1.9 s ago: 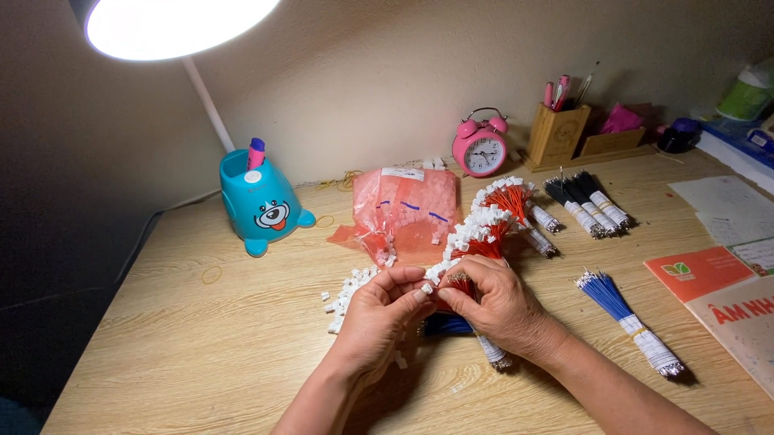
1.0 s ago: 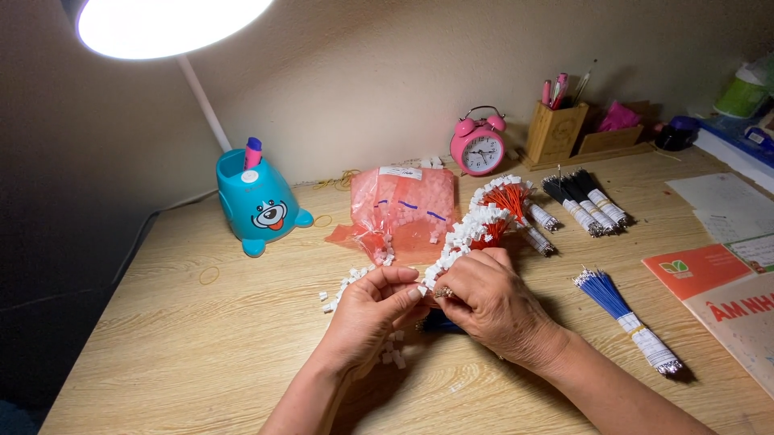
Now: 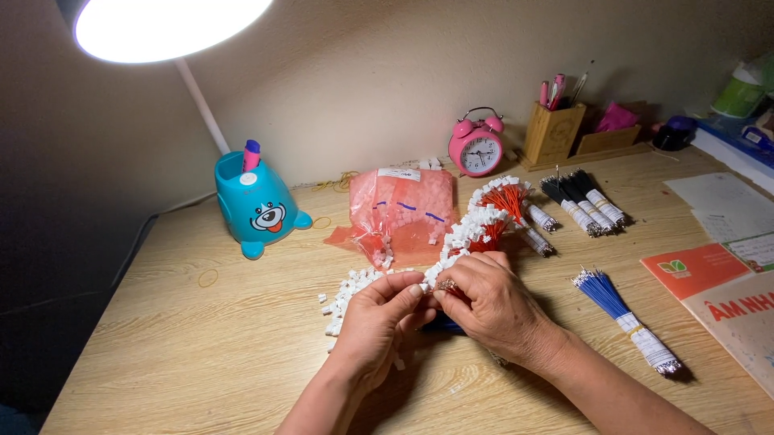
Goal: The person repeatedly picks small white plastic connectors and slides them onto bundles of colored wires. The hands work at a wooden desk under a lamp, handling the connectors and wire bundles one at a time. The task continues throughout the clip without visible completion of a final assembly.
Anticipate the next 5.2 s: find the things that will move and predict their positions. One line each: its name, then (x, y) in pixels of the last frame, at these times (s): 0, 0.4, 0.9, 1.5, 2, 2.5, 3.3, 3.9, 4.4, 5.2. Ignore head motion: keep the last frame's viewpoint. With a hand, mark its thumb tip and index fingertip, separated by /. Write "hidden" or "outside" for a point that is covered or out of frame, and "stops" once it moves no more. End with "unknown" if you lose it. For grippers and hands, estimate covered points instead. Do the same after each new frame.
left hand: (420, 289)/(421, 279) (427, 288)/(428, 281) (429, 291)/(430, 284) (427, 289)/(428, 284) (435, 288)/(436, 281) (436, 285)/(436, 291) (413, 275)/(415, 275) (399, 375)/(399, 361) (410, 274)/(415, 272) (413, 283)/(415, 285)

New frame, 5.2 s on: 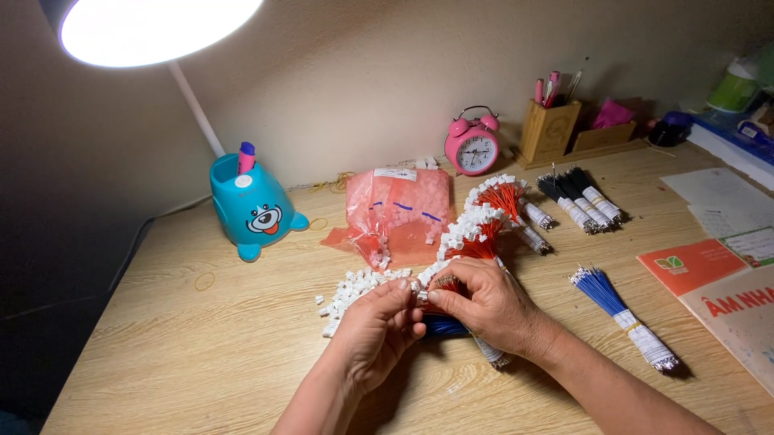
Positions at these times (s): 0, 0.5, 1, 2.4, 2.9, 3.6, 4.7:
left hand: (410, 284)/(412, 286) (408, 283)/(410, 286) (414, 287)/(416, 287) (421, 287)/(429, 288) (418, 283)/(423, 288) (429, 285)/(433, 283) (383, 307)/(385, 297)

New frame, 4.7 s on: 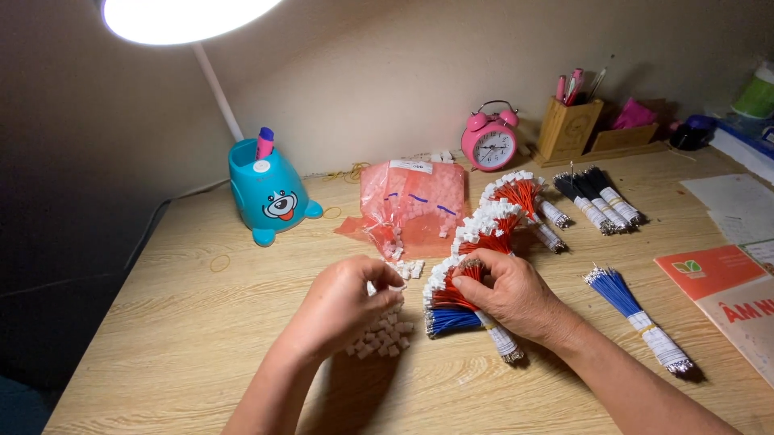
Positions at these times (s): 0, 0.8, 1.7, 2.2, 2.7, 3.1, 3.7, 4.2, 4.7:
left hand: (397, 295)/(399, 286) (410, 343)/(403, 344) (438, 272)/(435, 258) (428, 271)/(426, 260) (437, 284)/(440, 266) (435, 283)/(435, 269) (437, 289)/(438, 272) (437, 289)/(438, 275) (434, 292)/(433, 272)
right hand: (457, 283)/(453, 276) (453, 282)/(453, 279) (452, 282)/(450, 277) (454, 280)/(452, 278) (452, 283)/(448, 280) (450, 283)/(447, 282) (455, 286)/(447, 284) (457, 288)/(456, 292) (456, 289)/(471, 295)

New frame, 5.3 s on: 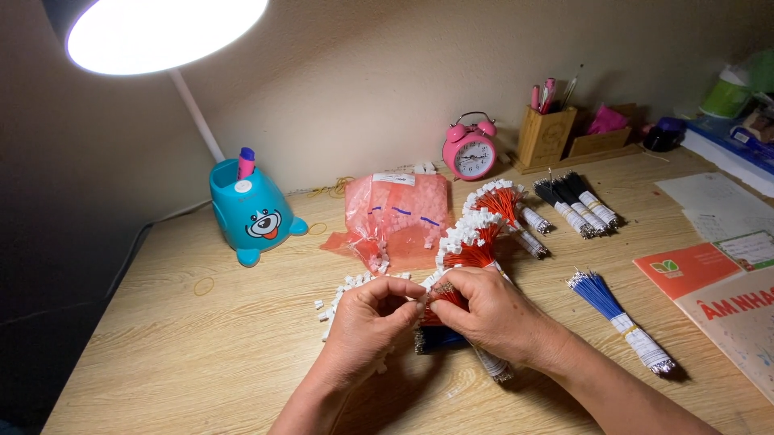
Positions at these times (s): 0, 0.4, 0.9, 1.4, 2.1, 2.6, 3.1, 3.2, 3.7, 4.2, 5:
left hand: (421, 304)/(424, 294) (420, 306)/(426, 299) (418, 301)/(427, 291) (422, 291)/(423, 299) (386, 317)/(387, 305) (390, 355)/(390, 345) (408, 283)/(410, 283) (409, 285)/(413, 284) (408, 285)/(417, 281) (411, 279)/(408, 292) (407, 276)/(405, 292)
right hand: (437, 304)/(434, 307) (435, 303)/(437, 305) (434, 298)/(436, 300) (430, 301)/(431, 296) (434, 297)/(433, 289) (436, 294)/(434, 293) (436, 295)/(434, 291) (436, 292)/(431, 292) stops

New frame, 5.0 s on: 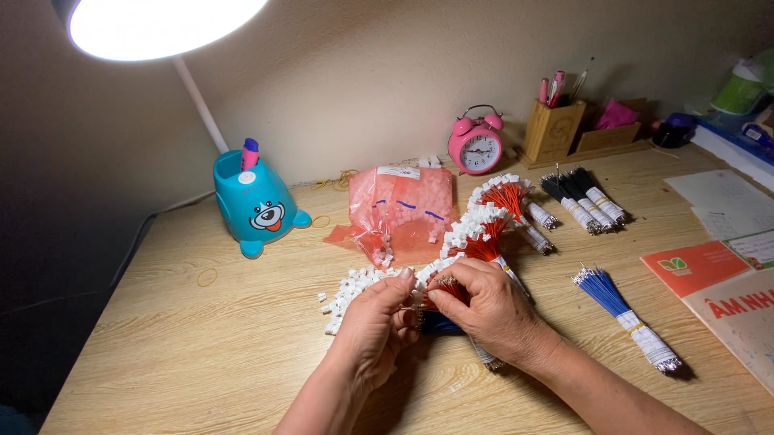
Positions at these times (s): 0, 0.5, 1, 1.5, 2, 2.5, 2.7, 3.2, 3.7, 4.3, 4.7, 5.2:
left hand: (412, 270)/(409, 286) (415, 272)/(416, 289) (414, 275)/(417, 286) (422, 277)/(424, 279) (418, 281)/(423, 278) (415, 284)/(421, 279) (416, 284)/(422, 281) (417, 285)/(425, 284) (424, 287)/(427, 285) stops

